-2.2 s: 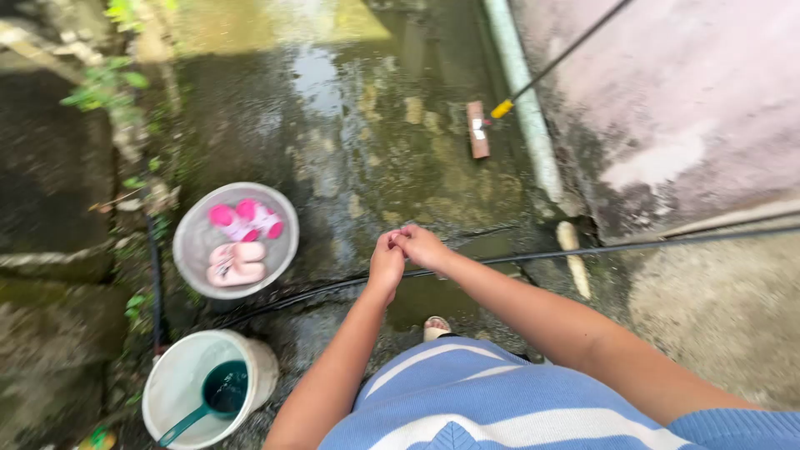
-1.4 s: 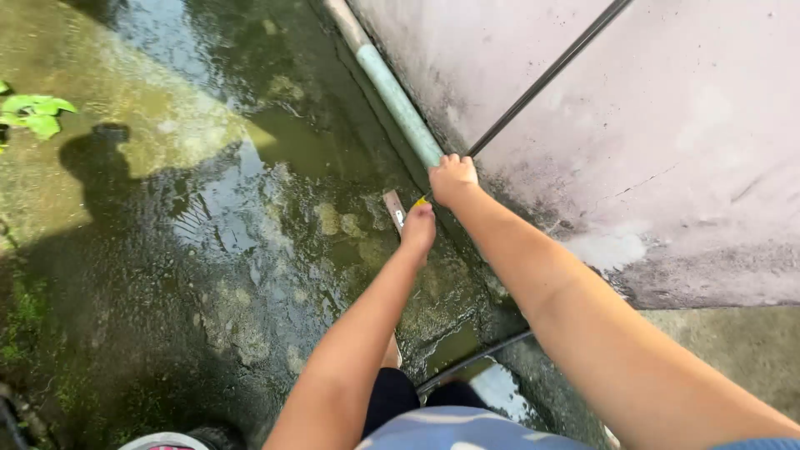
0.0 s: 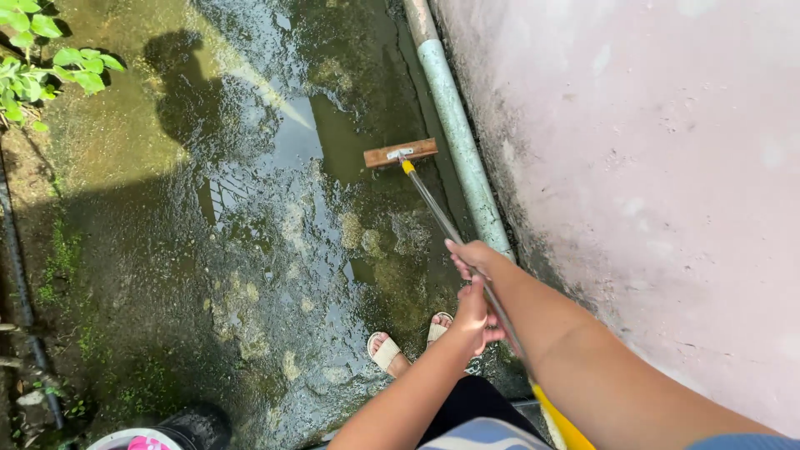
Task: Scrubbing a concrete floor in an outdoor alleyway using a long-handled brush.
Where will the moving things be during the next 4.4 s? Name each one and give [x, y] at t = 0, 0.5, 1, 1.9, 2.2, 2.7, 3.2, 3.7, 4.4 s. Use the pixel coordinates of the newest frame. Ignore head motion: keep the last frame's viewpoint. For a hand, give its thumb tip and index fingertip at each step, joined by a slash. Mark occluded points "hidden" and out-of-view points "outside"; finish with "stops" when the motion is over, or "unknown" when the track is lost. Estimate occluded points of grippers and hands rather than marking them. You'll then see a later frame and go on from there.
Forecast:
long-handled scrub brush with yellow grip: [444, 225] [380, 204] [383, 110] [403, 119] [432, 142] [374, 25] [360, 0] [451, 135] [469, 120]
left hand: [479, 274]/[490, 284] [430, 301]/[427, 305] [444, 232]/[426, 223] [445, 236]/[424, 201] [520, 240]/[515, 211] [473, 147]/[454, 171] [462, 104]/[435, 131] [463, 185]/[428, 184] [491, 226]/[457, 200]
right hand: [445, 241]/[454, 256] [393, 234]/[399, 251] [393, 171]/[398, 182] [393, 197]/[398, 201] [424, 204]/[420, 223] [400, 159]/[406, 169] [391, 145]/[395, 142] [474, 228]/[463, 224] [513, 273]/[515, 248]

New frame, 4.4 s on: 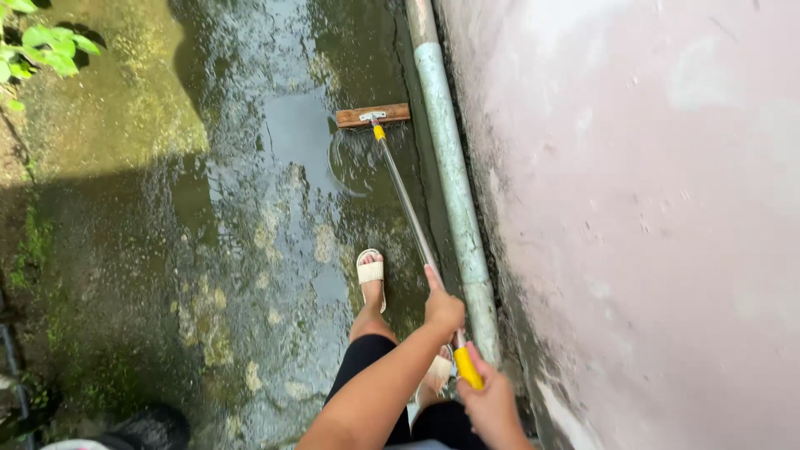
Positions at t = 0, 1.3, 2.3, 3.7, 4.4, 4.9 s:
long-handled scrub brush with yellow grip: [412, 221] [408, 192] [427, 313] [264, 183] [246, 210] [232, 270]
left hand: [452, 302]/[420, 266] [468, 250]/[426, 227] [515, 392]/[462, 350] [337, 235]/[298, 218] [321, 226]/[286, 225] [312, 286]/[276, 282]
right hand: [458, 378]/[468, 343] [479, 327]/[487, 289] outside [343, 306]/[333, 256] [321, 306]/[324, 259] [330, 372]/[325, 332]

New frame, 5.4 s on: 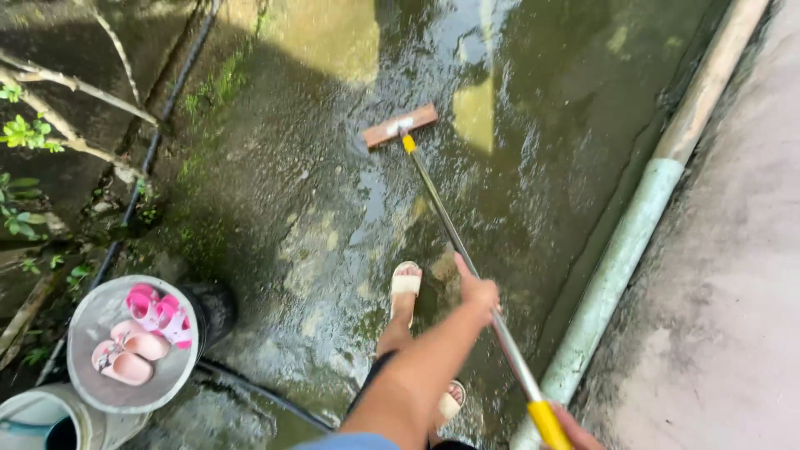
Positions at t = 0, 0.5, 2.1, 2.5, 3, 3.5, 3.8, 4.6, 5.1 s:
long-handled scrub brush with yellow grip: [452, 235] [418, 285] [427, 300] [393, 262] [385, 235] [354, 143] [335, 84] [320, 270] [265, 286]
left hand: [489, 285]/[452, 253] [477, 336]/[433, 302] [489, 366]/[442, 342] [441, 337]/[407, 311] [421, 314]/[392, 290] [388, 203]/[360, 186] [372, 139]/[345, 127] [337, 398]/[356, 406] outside

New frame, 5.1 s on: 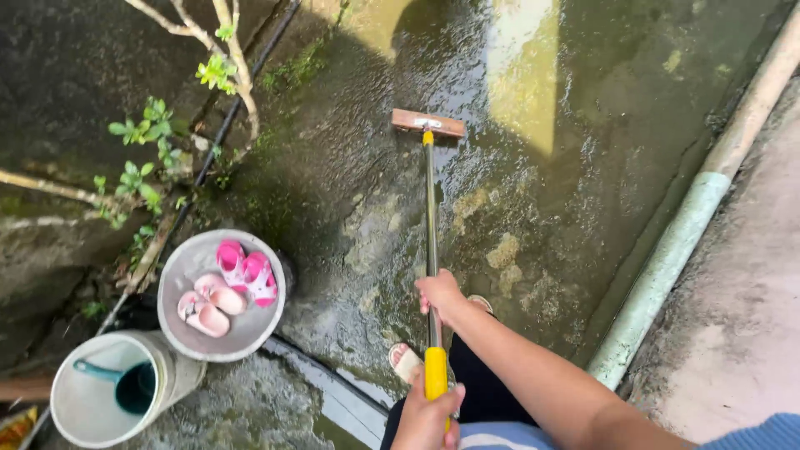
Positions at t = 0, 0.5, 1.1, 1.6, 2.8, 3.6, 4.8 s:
long-handled scrub brush with yellow grip: [431, 228] [452, 169] outside [504, 98] outside outside outside
left hand: [463, 386]/[444, 364] [469, 341]/[453, 330] [499, 54]/[492, 67] [495, 205]/[486, 207] [588, 27]/[555, 29] unknown
right hand: [417, 279]/[428, 276] [441, 228]/[449, 222] [460, 51]/[466, 57] [471, 147]/[478, 151] [563, 10]/[557, 25] outside outside

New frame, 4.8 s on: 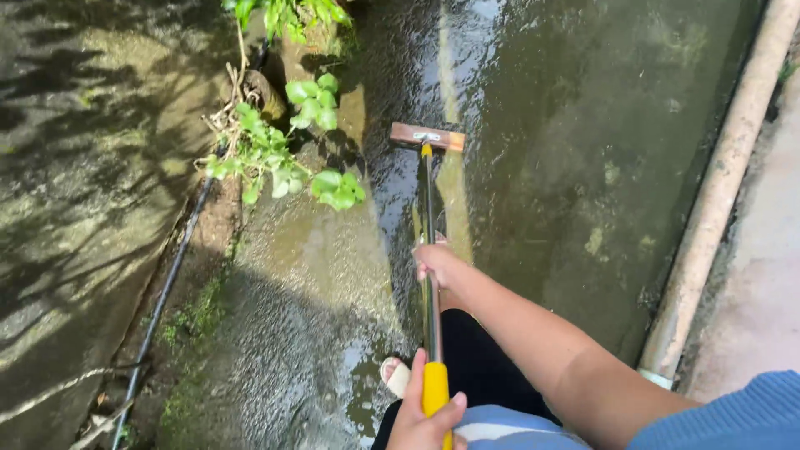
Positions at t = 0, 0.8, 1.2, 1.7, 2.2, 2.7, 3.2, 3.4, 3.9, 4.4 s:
long-handled scrub brush with yellow grip: [430, 235] [418, 215] [416, 249] [451, 341] [472, 349] [447, 190] [465, 245] [447, 221] [480, 253] [466, 143]
left hand: [460, 398]/[421, 352] [451, 358]/[417, 326] [448, 388]/[423, 370] [468, 385]/[436, 352] [502, 403]/[467, 367] [471, 271]/[445, 238] [498, 313]/[462, 288] [474, 270]/[445, 253] [504, 298]/[471, 276] [473, 204]/[453, 185]
right hand: [414, 248]/[419, 253] [410, 257]/[412, 257] [409, 265]/[408, 272] outside/[464, 443] outside [468, 332]/[486, 307] [509, 411]/[525, 378] [475, 360]/[489, 333] [521, 409]/[532, 369] [468, 264]/[484, 247]

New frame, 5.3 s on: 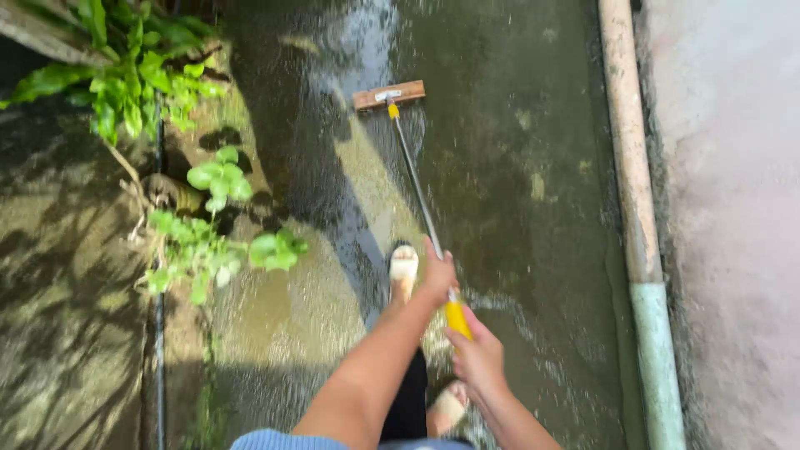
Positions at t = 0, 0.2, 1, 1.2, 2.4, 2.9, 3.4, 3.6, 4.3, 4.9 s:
long-handled scrub brush with yellow grip: [418, 193] [399, 92] [473, 166] [531, 295] [656, 396] outside outside outside outside outside
left hand: [450, 248]/[425, 232] [425, 143]/[402, 134] [488, 227]/[476, 223] [570, 354]/[524, 326] [662, 446]/[616, 410] outside outside outside outside outside
right hand: [450, 329]/[466, 302] [417, 189]/[433, 172] [507, 317]/[517, 283] outside/[616, 445] outside outside outside outside outside outside

